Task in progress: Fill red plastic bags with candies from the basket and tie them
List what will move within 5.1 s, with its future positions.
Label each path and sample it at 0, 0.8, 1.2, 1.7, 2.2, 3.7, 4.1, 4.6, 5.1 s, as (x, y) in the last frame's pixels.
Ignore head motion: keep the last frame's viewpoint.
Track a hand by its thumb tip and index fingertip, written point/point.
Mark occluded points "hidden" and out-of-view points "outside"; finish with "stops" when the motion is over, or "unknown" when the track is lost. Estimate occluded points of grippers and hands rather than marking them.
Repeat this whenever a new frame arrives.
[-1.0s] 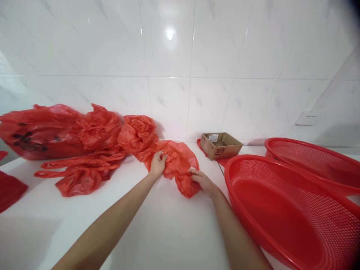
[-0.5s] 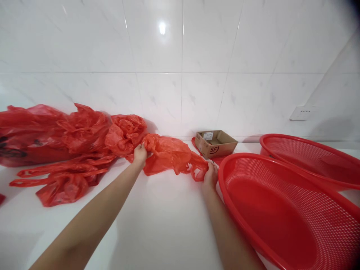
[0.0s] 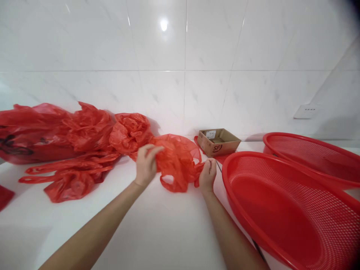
red plastic bag: (177, 170) (185, 170) (150, 178) (156, 197) (154, 213) (172, 210) (152, 231) (159, 229) (165, 234)
left hand: (156, 156)/(162, 149) (180, 157)/(180, 147) (148, 173)/(152, 179) (135, 196)/(148, 197) (146, 206)/(147, 188) (140, 208)/(158, 194) (122, 214)/(139, 196) (137, 235)/(155, 212) (131, 212)/(142, 195)
right hand: (207, 161)/(205, 164) (197, 160)/(196, 160) (198, 157)/(201, 156) (183, 184)/(181, 184) (186, 179)/(183, 176) (192, 218)/(183, 212) (199, 233)/(189, 216) (178, 217)/(174, 205) (187, 239)/(178, 216)

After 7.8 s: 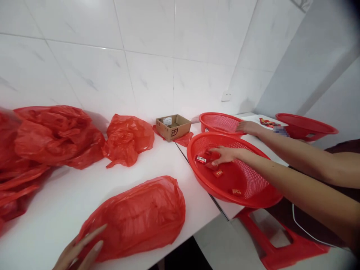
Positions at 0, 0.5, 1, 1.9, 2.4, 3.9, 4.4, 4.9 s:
red and gold patterned candy packets: (211, 160) (213, 160) (215, 157) (150, 203) stops
red candies with white label: (201, 159) (201, 159) (201, 159) (201, 159) (201, 159) (211, 162) (204, 148) (143, 196)
small red and yellow candy: (237, 192) (237, 192) (237, 192) (237, 192) (237, 192) (237, 192) (237, 192) (229, 186)
right hand: (212, 164)/(208, 150) (223, 159)/(225, 161) (214, 164)/(214, 161) (157, 187)/(151, 181) (199, 164)/(194, 157) (210, 161)/(206, 157) (198, 151)/(197, 147) (158, 175)/(152, 164)

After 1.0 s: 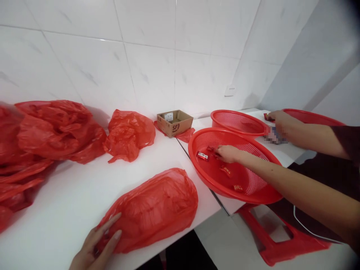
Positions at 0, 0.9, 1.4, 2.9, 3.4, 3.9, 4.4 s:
red and gold patterned candy packets: (217, 153) (151, 197) stops
red candies with white label: (202, 156) (202, 156) (202, 156) (213, 158) (205, 143) (144, 191) (144, 191)
small red and yellow candy: (238, 187) (238, 187) (238, 187) (238, 187) (238, 187) (230, 182) (223, 177)
right hand: (216, 160)/(216, 157) (158, 182)/(153, 176) (201, 159)/(196, 153) (212, 157)/(208, 153) (200, 147)/(199, 142) (159, 170)/(153, 159) (219, 163)/(219, 166)

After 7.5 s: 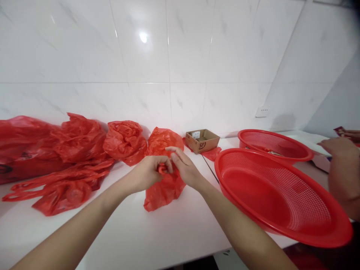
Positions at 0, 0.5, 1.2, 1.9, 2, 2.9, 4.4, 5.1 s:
red plastic bag: (164, 187) (168, 193) (165, 191) (170, 183) (170, 183) (166, 187) (25, 233) (40, 226)
left hand: (162, 174)/(169, 176) (158, 172)/(163, 176) (154, 177)/(156, 181) (155, 173)/(158, 173) (156, 173)/(158, 172) (141, 186)/(138, 193) (68, 199)/(68, 194) (169, 170)/(167, 156)
right hand: (173, 154)/(166, 151) (177, 165)/(177, 173) (171, 185)/(173, 175) (182, 173)/(184, 171) (182, 173)/(184, 171) (186, 166)/(188, 172) (187, 168)/(189, 167) (187, 168)/(187, 166)

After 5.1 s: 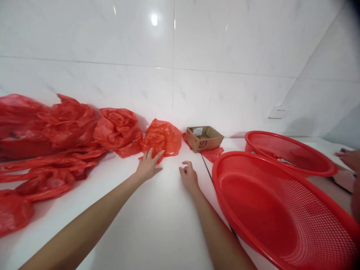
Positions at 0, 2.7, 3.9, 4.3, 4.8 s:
red plastic bag: (159, 142) (144, 168) (140, 193) (135, 202) (134, 178)
red plastic basket with white label: (290, 153) (266, 217) (244, 181) stops
pair of red and yellow candies: hidden (261, 224) (239, 188) stops
dark and pink wrapped candies: hidden (273, 223) (250, 183) stops
left hand: (162, 167)/(161, 152) (137, 188)/(143, 181) (122, 210)/(124, 214) (116, 194)/(125, 194) (89, 187)/(90, 173)
right hand: (181, 168)/(182, 165) outside/(334, 258) (150, 217)/(143, 201) (144, 223)/(156, 190) (184, 193)/(179, 175)

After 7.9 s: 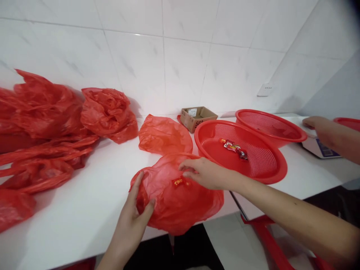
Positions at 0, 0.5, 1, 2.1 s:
dark and pink wrapped candies: (241, 153) (240, 149) (246, 148) (175, 197)
left hand: (154, 194)/(142, 172) (156, 203)/(140, 177) (151, 204)/(134, 178) (149, 209)/(136, 182)
right hand: (186, 171)/(180, 172) (234, 151)/(232, 143) (240, 150)/(239, 148) (229, 154)/(226, 148)

